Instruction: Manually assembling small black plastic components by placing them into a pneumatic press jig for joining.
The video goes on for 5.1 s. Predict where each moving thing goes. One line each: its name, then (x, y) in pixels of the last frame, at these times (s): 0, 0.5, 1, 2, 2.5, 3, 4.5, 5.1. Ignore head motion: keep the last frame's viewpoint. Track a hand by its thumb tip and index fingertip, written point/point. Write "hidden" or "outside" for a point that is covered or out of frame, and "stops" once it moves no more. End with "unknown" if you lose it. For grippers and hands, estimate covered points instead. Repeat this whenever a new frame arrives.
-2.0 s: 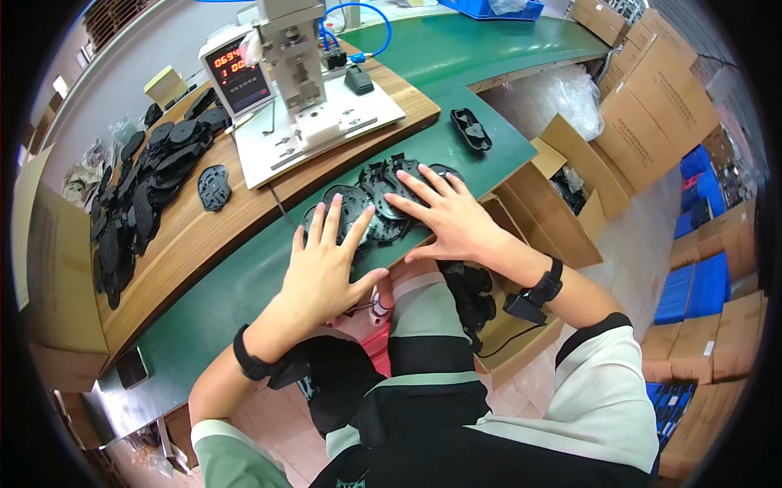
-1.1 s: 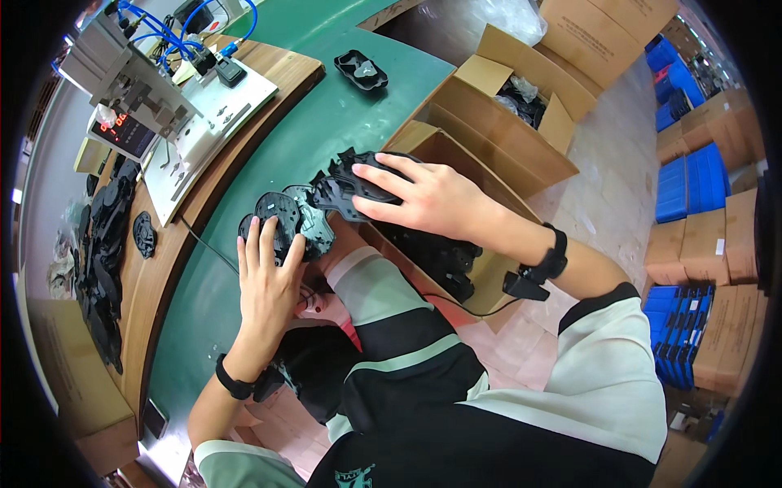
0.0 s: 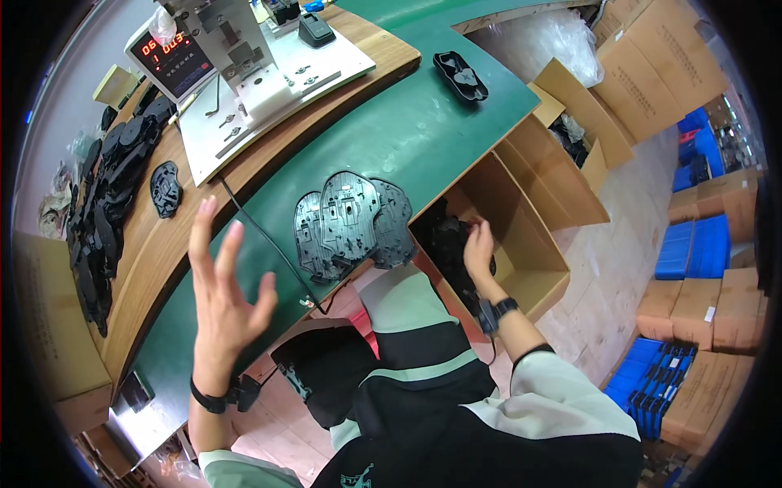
stack of black plastic plates: (351, 226) (335, 213) (401, 210) hidden hidden hidden hidden hidden
heap of black plastic plates: (108, 189) (108, 189) (108, 189) (108, 189) (108, 189) (108, 189) (164, 209) (149, 208)
left hand: (254, 274)/(238, 218) (215, 244)/(190, 200) (213, 256)/(197, 219) (202, 238)/(195, 219) (96, 243)/(81, 223) (66, 194)/(77, 195) (95, 146)/(95, 152) (127, 138)/(126, 135)
right hand: (474, 224)/(473, 216) (361, 273)/(314, 241) (425, 226)/(411, 211) (440, 248)/(436, 244) (462, 256)/(459, 251) (506, 289)/(500, 290) (495, 277)/(486, 276) (486, 280)/(477, 279)

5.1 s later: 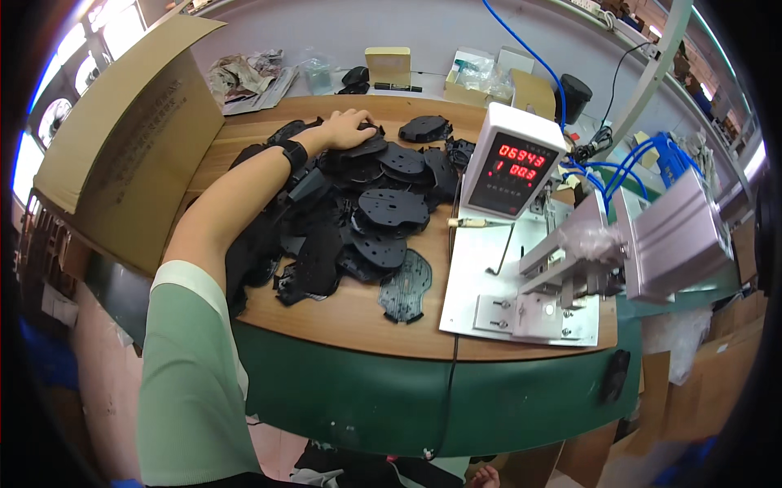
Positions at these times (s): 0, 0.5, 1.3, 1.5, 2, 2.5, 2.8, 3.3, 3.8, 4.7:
heap of black plastic plates: (336, 207) (334, 209) (308, 200) stops
black oval plastic plate: (406, 287) (406, 287) (406, 287) (406, 287) (406, 287) (459, 367) (558, 370) (552, 319) (551, 317) (540, 308)
black oval plastic plate: hidden hidden hidden hidden hidden hidden hidden hidden (264, 256) (400, 364)
left hand: (373, 133)/(371, 123) (456, 140)/(456, 134) (410, 272)/(421, 254) (406, 348)/(421, 329) (329, 297)/(324, 269) (321, 272)/(298, 231) (329, 265)/(311, 219) (315, 263)/(300, 222) (275, 243)/(272, 235) (396, 345)/(412, 341)
right hand: (488, 472)/(483, 466) (489, 477)/(484, 470) outside/(480, 481) outside (418, 358)/(414, 326) (470, 381)/(472, 376) (561, 382)/(566, 383) (557, 344)/(559, 338) (551, 346)/(550, 320) (542, 336)/(538, 329)

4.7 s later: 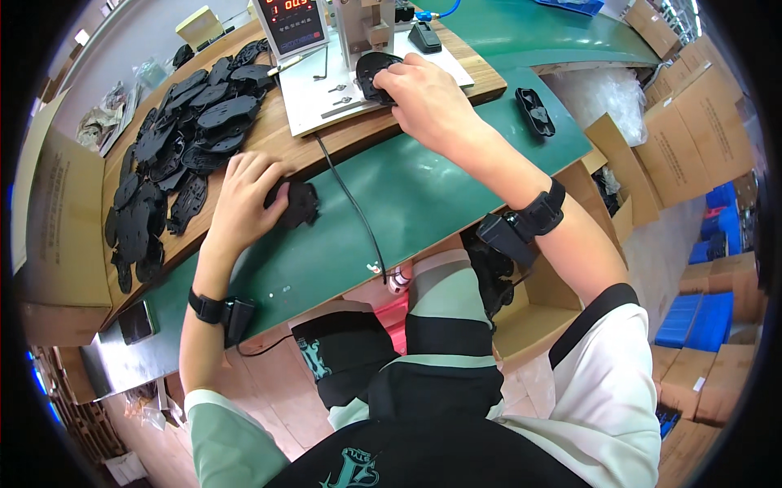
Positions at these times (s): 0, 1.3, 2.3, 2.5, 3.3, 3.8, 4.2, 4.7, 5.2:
black oval plastic plate: (380, 77) (386, 80) (382, 78) (405, 70) (498, 307) hidden hidden hidden hidden
black oval plastic plate: (293, 203) (331, 243) (284, 106) (334, 87) (382, 74) (376, 78) (383, 79) (380, 71) (378, 77)
left hand: (280, 188)/(286, 172) (353, 293)/(344, 245) (274, 150)/(289, 103) (320, 122)/(342, 82) (380, 107)/(390, 78) (374, 113)/(388, 83) (376, 104)/(386, 69) (393, 107)/(390, 76) (195, 246)/(177, 221)
right hand: (399, 95)/(389, 91) (413, 107)/(390, 84) (400, 101)/(385, 94) (425, 95)/(403, 77) (498, 312)/(497, 301) (498, 276)/(500, 259) (435, 148)/(429, 83) (407, 102)/(396, 76) (400, 89)/(392, 85)

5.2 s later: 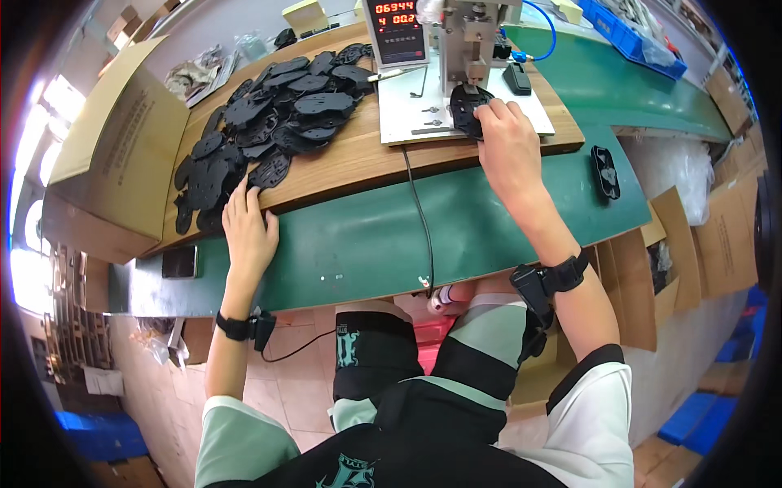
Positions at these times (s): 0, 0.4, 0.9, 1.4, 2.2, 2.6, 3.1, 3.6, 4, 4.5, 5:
black oval plastic plate: (472, 111) (472, 116) (475, 113) (562, 304) hidden hidden hidden hidden hidden hidden hidden
black oval plastic plate: (269, 171) (285, 210) (350, 172) (479, 112) (486, 115) (478, 114) (480, 116) (481, 115) (478, 117) (474, 116) (525, 184)
black oval plastic plate: hidden hidden hidden hidden hidden hidden hidden hidden hidden (301, 141) (425, 117)
black oval plastic plate: hidden hidden hidden hidden hidden hidden hidden hidden hidden (337, 147) (352, 134)
left hand: (264, 213)/(254, 186) (281, 239)/(288, 208) (341, 199)/(359, 172) (472, 141)/(495, 125) (475, 138)/(497, 117) (466, 139)/(489, 114) (479, 147)/(491, 98) (319, 166)/(313, 150) (311, 143)/(305, 134) (303, 150)/(303, 129) (419, 150)/(443, 120)
right hand: (489, 127)/(483, 122) (486, 135)/(482, 129) (496, 131)/(488, 120) (561, 320)/(569, 303) (514, 342)/(517, 339) (535, 265)/(534, 257) (490, 137)/(493, 109) (492, 143)/(487, 122) (490, 143)/(487, 125) (494, 141)/(485, 126) (526, 197)/(526, 178)

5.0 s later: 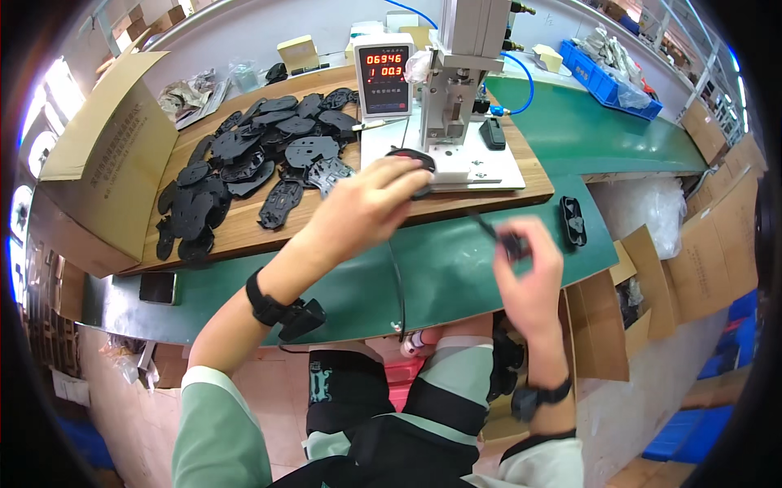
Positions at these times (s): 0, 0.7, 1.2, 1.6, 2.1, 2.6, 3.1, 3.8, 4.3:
black oval plastic plate: (501, 237) (503, 376) hidden hidden hidden hidden hidden hidden hidden
black oval plastic plate: (411, 171) (465, 159) (460, 171) (461, 169) (461, 175) (465, 168) (459, 169) (564, 324) (507, 384)
black oval plastic plate: (330, 177) (330, 177) (330, 177) (330, 177) (330, 177) (330, 177) (332, 186) (463, 165) (460, 163)
left hand: (403, 201)/(427, 175) (460, 187)/(483, 167) (455, 203)/(490, 171) (452, 200)/(485, 156) (442, 197)/(470, 138) (314, 185)/(333, 164) (318, 199)/(319, 181) (451, 191)/(473, 175) (447, 195)/(473, 178)
right hand: (501, 249)/(502, 231) (493, 375)/(500, 369) (497, 360)/(490, 357) (499, 288)/(508, 259) (475, 193)/(466, 170) (478, 196)/(470, 174) (475, 194)/(466, 175) (570, 335)/(575, 321) (501, 390)/(501, 383)

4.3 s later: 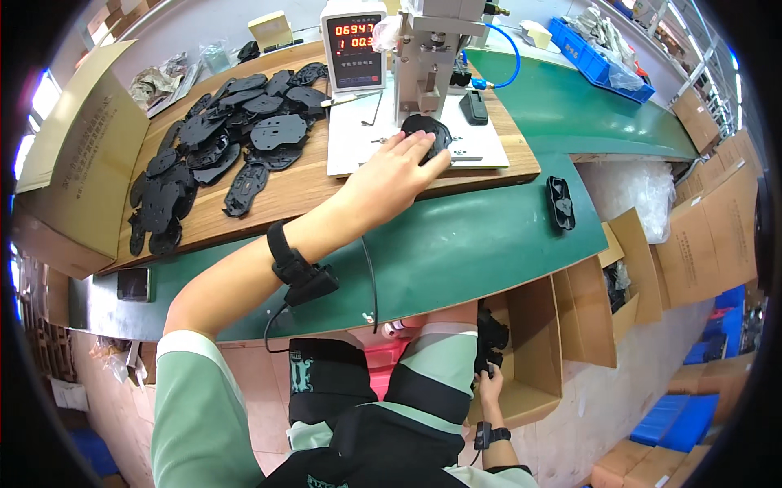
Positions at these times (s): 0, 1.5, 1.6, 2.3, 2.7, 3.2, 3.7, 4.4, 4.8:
black oval plastic plate: (426, 138) (425, 144) (431, 144) (425, 144) (428, 144) (501, 346) hidden hidden hidden
black oval plastic plate: (246, 189) (246, 189) (246, 189) (249, 217) (304, 179) (435, 139) (428, 141) stops
left hand: (413, 172)/(440, 154) (368, 177)/(383, 135) (349, 180)/(365, 136) (246, 251)/(251, 223) (294, 223)/(314, 185) (426, 173)/(449, 147) (422, 174)/(443, 147) (414, 173)/(441, 142) (419, 171)/(440, 128)
right hand: (483, 370)/(483, 362) (438, 175)/(433, 147) (441, 177)/(436, 151) (436, 177)/(429, 152) (442, 167)/(437, 146) (503, 356)/(507, 342) (472, 362)/(474, 354) (501, 321)/(494, 318) (449, 199)/(445, 152)

